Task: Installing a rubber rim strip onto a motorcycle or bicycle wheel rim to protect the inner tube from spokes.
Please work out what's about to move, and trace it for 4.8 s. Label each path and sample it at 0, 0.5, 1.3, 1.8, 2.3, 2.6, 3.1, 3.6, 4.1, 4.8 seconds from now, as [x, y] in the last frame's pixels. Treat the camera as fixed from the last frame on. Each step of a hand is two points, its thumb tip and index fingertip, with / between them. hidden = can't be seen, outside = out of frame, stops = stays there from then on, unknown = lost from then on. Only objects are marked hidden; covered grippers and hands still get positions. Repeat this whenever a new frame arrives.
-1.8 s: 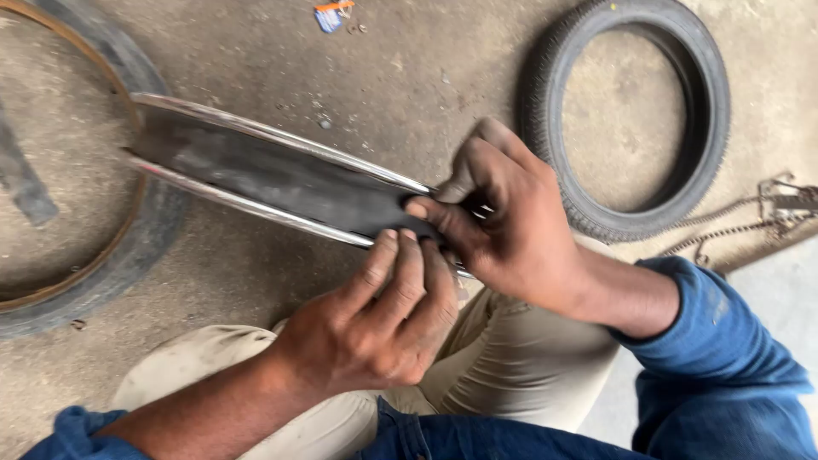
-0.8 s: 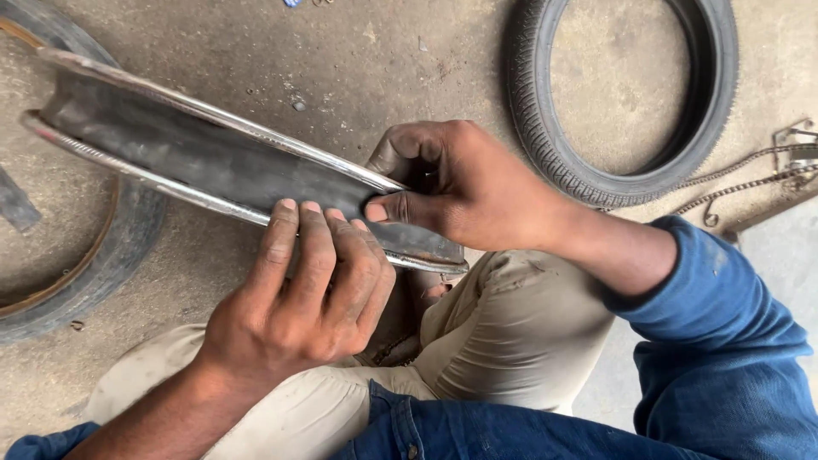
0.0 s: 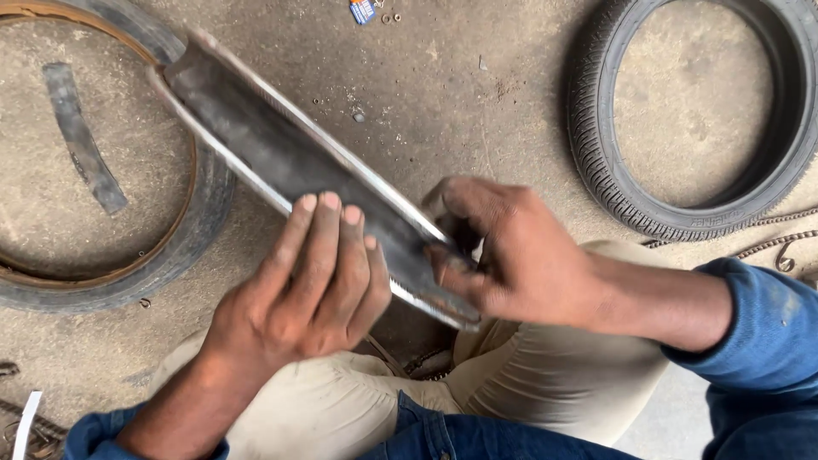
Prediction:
spoked chrome wheel rim with black rubber strip: [313, 185] [319, 221] [350, 291] [446, 335] [430, 277] [404, 291] [373, 294] [392, 285] [443, 293] [439, 305]
small orange knife with key ring and blue tag: [363, 6] [363, 6] [436, 119] [544, 290] [586, 241] [551, 342] [529, 381] [540, 352] [593, 366] [624, 365]
left hand: [367, 239]/[358, 233] [346, 330]/[345, 324] [489, 348]/[472, 329] [422, 413]/[420, 390] [501, 425]/[478, 425] [515, 396]/[501, 399] [502, 409]/[483, 410] [433, 364]/[417, 355] [483, 376]/[486, 370] [400, 364]/[400, 358]
right hand: [451, 253]/[428, 219] [413, 56]/[406, 41] [481, 102]/[472, 98] [639, 210]/[636, 200] [633, 190]/[625, 193] [626, 246]/[607, 238] [594, 255]/[578, 263] [602, 258]/[594, 259] [677, 272]/[659, 275] [680, 271]/[660, 268]

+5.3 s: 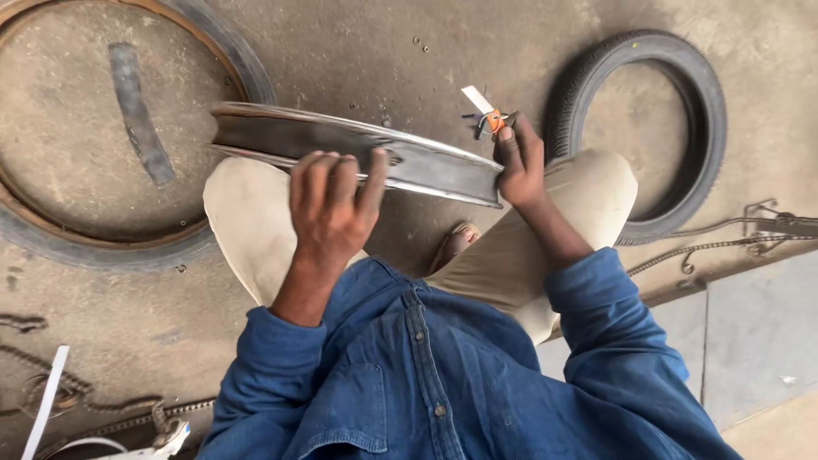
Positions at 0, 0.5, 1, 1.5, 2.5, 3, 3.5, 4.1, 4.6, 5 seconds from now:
spoked chrome wheel rim with black rubber strip: [360, 153] [365, 154] [369, 142] [367, 148] [370, 147] [379, 152] [345, 168] [326, 179] [346, 165] [338, 162]
small orange knife with key ring and blue tag: [492, 119] [491, 115] [485, 104] [481, 109] [476, 117] [509, 103] [465, 128] [451, 123] [560, 228] [494, 215]
left hand: [372, 168]/[375, 150] [384, 170]/[380, 166] [417, 174]/[402, 146] [428, 170]/[412, 145] [418, 175]/[408, 150] [395, 168]/[387, 142] [272, 164]/[256, 144] [358, 211]/[319, 189] [374, 186]/[327, 148] [364, 169]/[341, 146]
right hand: [507, 125]/[501, 137] [507, 123]/[503, 140] [500, 112]/[497, 125] [500, 115]/[496, 133] [495, 121]/[493, 137] [520, 115]/[509, 129] [468, 142]/[466, 145] [461, 145]/[455, 136] [584, 229]/[554, 233] [499, 239]/[481, 180]

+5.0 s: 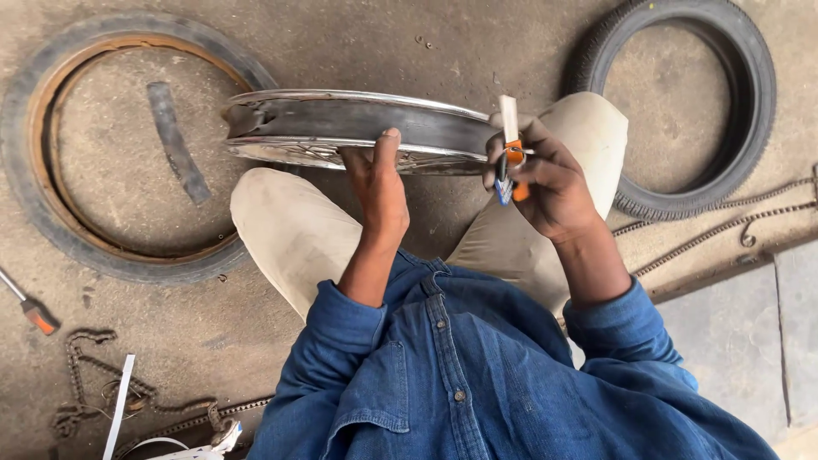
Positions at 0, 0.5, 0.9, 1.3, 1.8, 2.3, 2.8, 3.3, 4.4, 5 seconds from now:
spoked chrome wheel rim with black rubber strip: [368, 132] [358, 131] [352, 127] [349, 128] [352, 125] [358, 124] [356, 124] [359, 123] [366, 125] [366, 120]
small orange knife with key ring and blue tag: [513, 153] [444, 127] [416, 121] [405, 122] [409, 119] [413, 119] [420, 121] [434, 123] [451, 124] [443, 124]
left hand: [391, 133]/[370, 119] [393, 119]/[380, 113] [382, 118]/[376, 114] [384, 122]/[382, 119] [376, 123]/[362, 117] [374, 123]/[360, 117] [370, 121]/[357, 115] [364, 119]/[355, 112] [411, 119]/[345, 113] [413, 117]/[347, 110]
right hand: [519, 174]/[497, 123] [438, 133]/[443, 108] [417, 130]/[435, 132] [408, 130]/[424, 131] [415, 129]/[430, 128] [418, 137]/[432, 130] [427, 135]/[441, 133] [446, 138]/[458, 136] [461, 142]/[466, 135] [452, 147]/[457, 140]

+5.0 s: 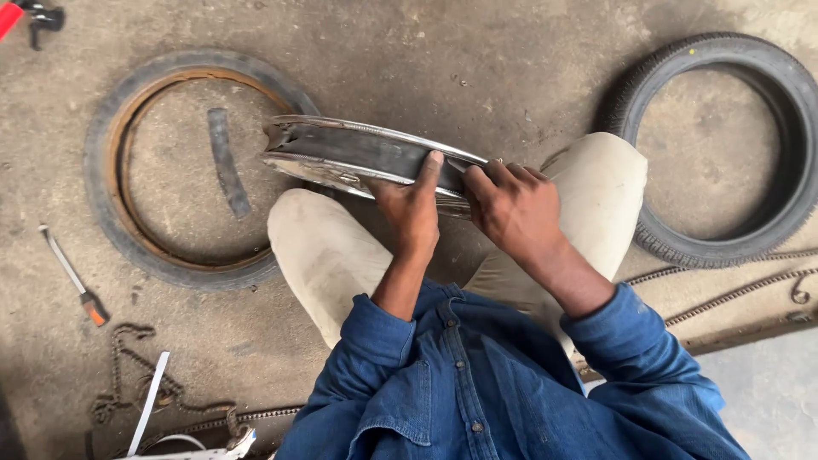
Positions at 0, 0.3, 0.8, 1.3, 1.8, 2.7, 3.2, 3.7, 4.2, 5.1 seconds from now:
spoked chrome wheel rim with black rubber strip: [390, 160] [384, 156] [387, 158] [391, 170] [413, 182] [391, 176] [390, 174] [391, 176] [393, 175] [405, 177]
small orange knife with key ring and blue tag: [461, 167] [464, 171] [475, 176] [479, 183] [467, 181] [443, 177] [448, 176] [458, 179] [469, 179] [492, 186]
left hand: [434, 159]/[374, 147] [430, 160]/[365, 144] [426, 161]/[353, 145] [418, 161]/[359, 136] [405, 166]/[372, 148] [414, 169]/[364, 159] [408, 169]/[354, 160] [404, 166]/[350, 158] [403, 167]/[342, 160] [402, 166]/[342, 155]
right hand: [469, 189]/[474, 183] [474, 188]/[478, 185] [484, 193]/[489, 186] [485, 193]/[495, 193] [477, 197]/[479, 187] [455, 198]/[455, 183] [465, 198]/[466, 184] [475, 198]/[476, 185] [486, 198]/[484, 182] [506, 202]/[508, 196]

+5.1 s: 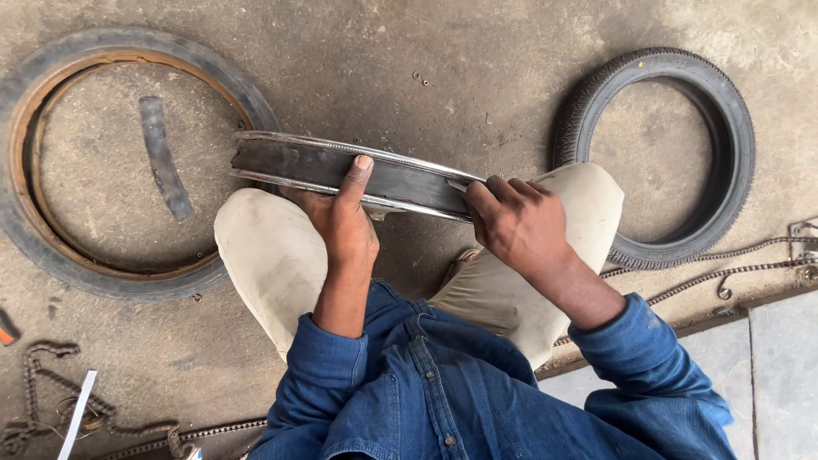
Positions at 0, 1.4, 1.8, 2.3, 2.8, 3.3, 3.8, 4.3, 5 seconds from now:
spoked chrome wheel rim with black rubber strip: [368, 175] [389, 178] [360, 180] [364, 202] [358, 194] [357, 192] [356, 208] [362, 202] [370, 212]
small orange knife with key ring and blue tag: [461, 188] [514, 170] [461, 151] [443, 151] [425, 153] [424, 156] [416, 157] [422, 154] [399, 152]
left hand: [366, 164]/[296, 147] [370, 151]/[366, 133] [380, 165]/[387, 144] [375, 169]/[372, 143] [372, 159]/[371, 141] [366, 158]/[377, 130] [373, 154]/[377, 138] [384, 160]/[374, 145] [390, 166]/[384, 142]
right hand: [475, 205]/[478, 199] [512, 177]/[517, 188] [452, 154]/[461, 149] [431, 149]/[437, 139] [404, 149]/[412, 140] [399, 155]/[412, 142] [394, 163]/[403, 138] [405, 154]/[420, 152] [403, 156]/[409, 146]

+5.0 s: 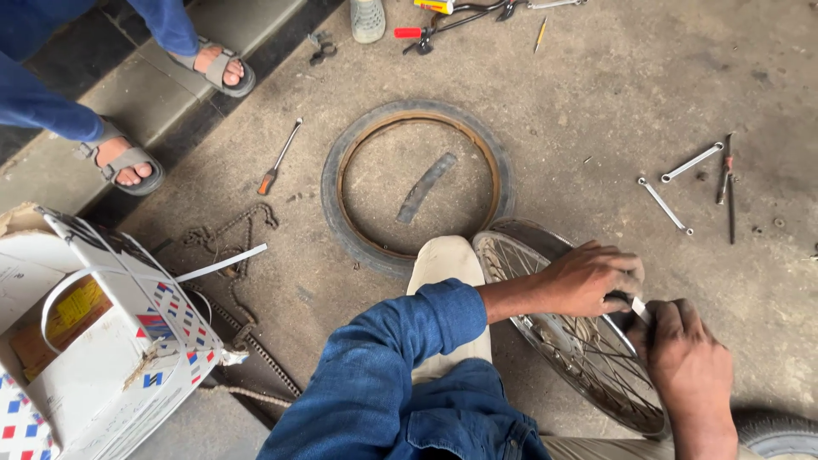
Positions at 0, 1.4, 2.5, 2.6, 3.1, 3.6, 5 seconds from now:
spoked chrome wheel rim with black rubber strip: [578, 326] [605, 313] [602, 304] [602, 303] [600, 302] [600, 303] [604, 307]
small orange knife with key ring and blue tag: [643, 312] [757, 430] [659, 361] [653, 344] [644, 334] [643, 335] [670, 368]
left hand: [623, 314]/[636, 298] [631, 316]/[630, 309] [633, 314]/[626, 302] [633, 313]/[626, 302] [630, 315]/[623, 303] [628, 315]/[620, 305] [621, 307]/[618, 297]
right hand: [644, 317]/[654, 315] [774, 422]/[767, 397] [662, 373]/[674, 371] [655, 362]/[666, 351] [639, 353]/[653, 340] [637, 355]/[652, 340] [675, 383]/[683, 389]

